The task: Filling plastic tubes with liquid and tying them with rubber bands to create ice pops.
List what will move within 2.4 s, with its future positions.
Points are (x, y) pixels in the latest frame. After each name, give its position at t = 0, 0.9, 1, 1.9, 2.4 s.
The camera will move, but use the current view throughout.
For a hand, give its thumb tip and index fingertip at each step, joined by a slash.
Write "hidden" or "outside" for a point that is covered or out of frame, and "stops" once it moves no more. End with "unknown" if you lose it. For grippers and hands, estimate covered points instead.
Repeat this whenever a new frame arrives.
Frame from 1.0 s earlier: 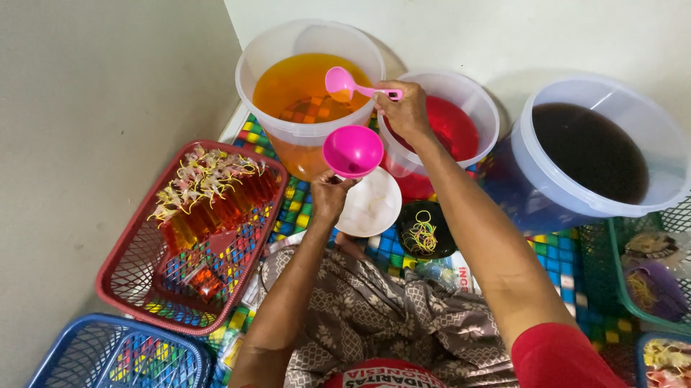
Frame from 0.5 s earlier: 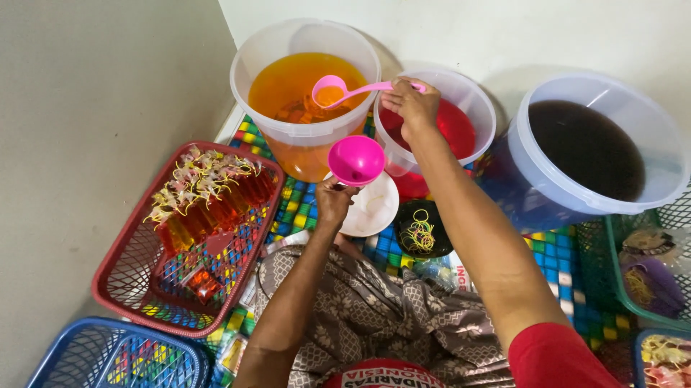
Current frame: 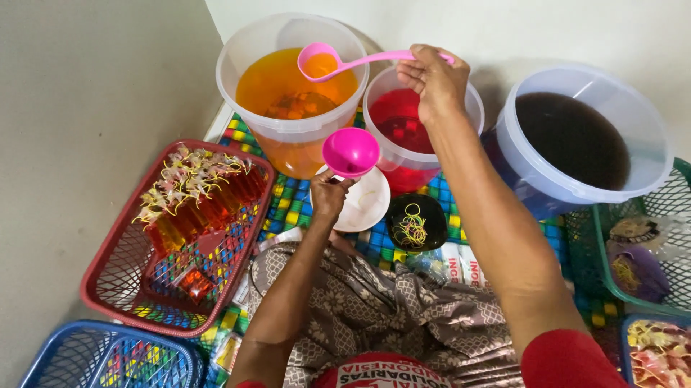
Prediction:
light pink plastic ladle: (362, 60) (427, 116) (428, 119) stops
right hand: (418, 49)/(415, 49) (494, 113)/(491, 107) (495, 119)/(491, 112) (498, 124)/(496, 114) (494, 128)/(493, 119)

